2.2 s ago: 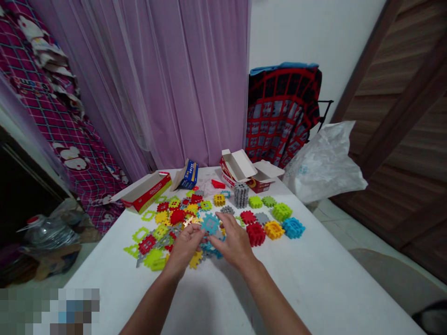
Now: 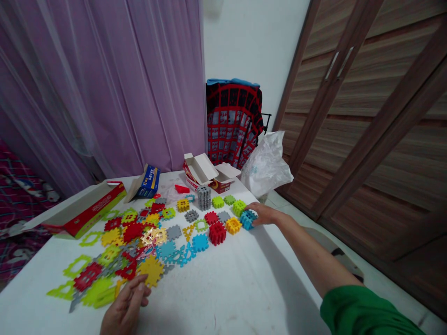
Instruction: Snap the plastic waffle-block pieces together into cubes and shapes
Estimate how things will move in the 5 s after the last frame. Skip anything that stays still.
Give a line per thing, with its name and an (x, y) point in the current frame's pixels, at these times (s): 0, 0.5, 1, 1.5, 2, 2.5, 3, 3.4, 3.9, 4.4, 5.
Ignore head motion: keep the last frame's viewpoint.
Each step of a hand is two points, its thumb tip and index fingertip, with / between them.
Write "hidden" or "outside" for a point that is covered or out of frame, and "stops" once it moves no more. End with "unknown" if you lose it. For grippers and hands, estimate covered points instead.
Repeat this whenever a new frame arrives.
light blue window waffle piece: (250, 215) (243, 213) (186, 239) (178, 226) (165, 208) (168, 210) (177, 220) stops
left hand: (144, 287)/(144, 279) (144, 279)/(147, 275) (137, 280)/(146, 280) (139, 279)/(149, 280) (138, 276)/(151, 280) stops
right hand: (253, 225)/(243, 212) (245, 221)/(237, 206) (187, 253)/(183, 233) (178, 235)/(177, 219) (157, 216)/(166, 207) (163, 219)/(170, 207) (179, 227)/(177, 214) (182, 223)/(178, 219) (172, 240)/(169, 234) (173, 241)/(173, 230) (178, 240)/(166, 235)

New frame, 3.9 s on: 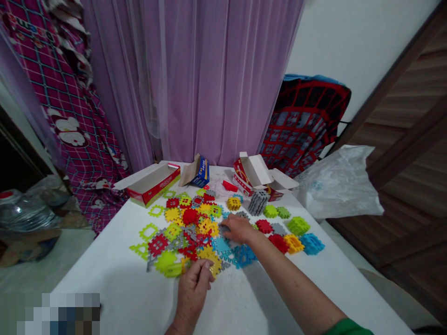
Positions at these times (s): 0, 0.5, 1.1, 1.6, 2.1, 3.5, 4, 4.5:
lime green window waffle piece: (217, 211) (217, 211) (217, 211) (217, 211) (217, 211) (217, 209) (219, 251) (218, 257)
left hand: (208, 263)/(213, 268) (208, 263)/(212, 268) (208, 263)/(212, 268) (209, 263)/(213, 268) (208, 263)/(212, 269) (207, 261)/(210, 266) (209, 258)/(208, 252) (213, 263)/(208, 263)
right hand: (225, 234)/(221, 226) (226, 235)/(224, 224) (231, 236)/(218, 227) (232, 243)/(223, 228) (238, 219)/(232, 216) (221, 211)/(219, 209) (221, 246)/(212, 237) (222, 270)/(218, 246)

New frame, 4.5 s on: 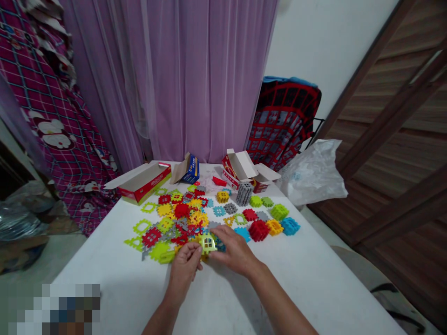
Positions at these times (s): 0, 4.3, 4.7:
lime green window waffle piece: (207, 244) (276, 206) (276, 206)
right hand: (211, 253)/(208, 234) (272, 209)/(279, 199) (275, 211)/(280, 202)

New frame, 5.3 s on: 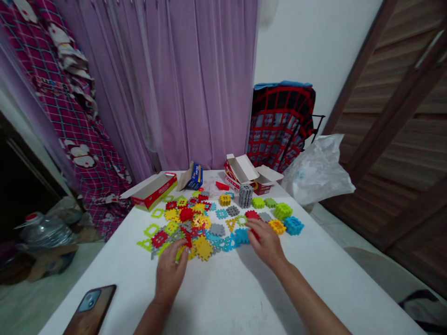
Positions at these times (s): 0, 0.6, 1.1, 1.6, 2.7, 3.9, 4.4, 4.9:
solid yellow waffle piece: (203, 248) (203, 248) (208, 253) (206, 257) (222, 264) (201, 255) (219, 253) (299, 246)
left hand: (186, 250)/(186, 243) (180, 252)/(171, 239) (197, 253)/(200, 240) (187, 247)/(192, 242) (200, 254)/(205, 250) (185, 247)/(186, 238) stops
right hand: (249, 230)/(243, 224) (205, 260)/(207, 245) (217, 251)/(212, 246) (212, 264)/(211, 249) (230, 253)/(225, 251) (205, 263)/(203, 248) (219, 261)/(224, 251) (298, 251)/(307, 253)

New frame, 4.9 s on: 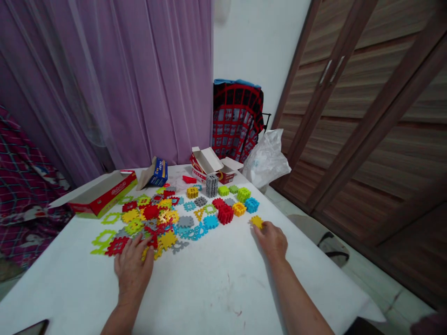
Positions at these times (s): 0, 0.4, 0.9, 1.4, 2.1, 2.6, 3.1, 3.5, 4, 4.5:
solid yellow waffle piece: (168, 240) (168, 240) (168, 240) (168, 240) (186, 243) (202, 251) (217, 247) (267, 217) (264, 216) (264, 218)
left hand: (147, 246)/(149, 238) (148, 247)/(149, 238) (148, 246)/(150, 240) (167, 246)/(165, 236) (182, 249)/(179, 236) (178, 250)/(175, 241) (164, 247)/(164, 238) stops
right hand: (256, 226)/(263, 226) (261, 221)/(267, 221) (262, 222)/(268, 222) (263, 223)/(261, 220) (249, 226)/(245, 223) (205, 262)/(204, 243) (218, 256)/(218, 236) (265, 219)/(274, 209) (262, 221)/(268, 207) (263, 222)/(268, 207)

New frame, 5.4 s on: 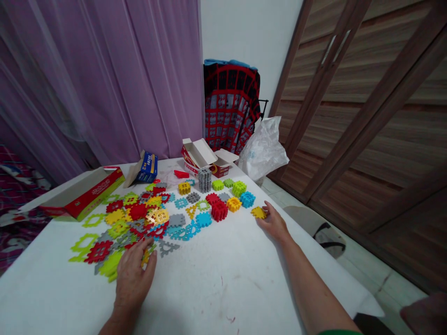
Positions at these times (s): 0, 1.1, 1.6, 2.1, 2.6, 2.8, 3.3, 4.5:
solid lime green waffle piece: (110, 265) (110, 265) (120, 264) (122, 268) (123, 260) (143, 227) (157, 229) (158, 228)
left hand: (152, 250)/(152, 240) (149, 251)/(149, 240) (110, 253)/(114, 244) (98, 255)/(100, 245) (97, 254)/(99, 244) (100, 253)/(103, 242) (127, 249)/(132, 238) (133, 246)/(136, 239)
right hand: (257, 217)/(262, 201) (257, 216)/(262, 202) (222, 225)/(217, 220) (146, 256)/(138, 248) (119, 270)/(119, 256) (137, 231)/(139, 222) (163, 224)/(161, 217) (164, 218)/(162, 223)

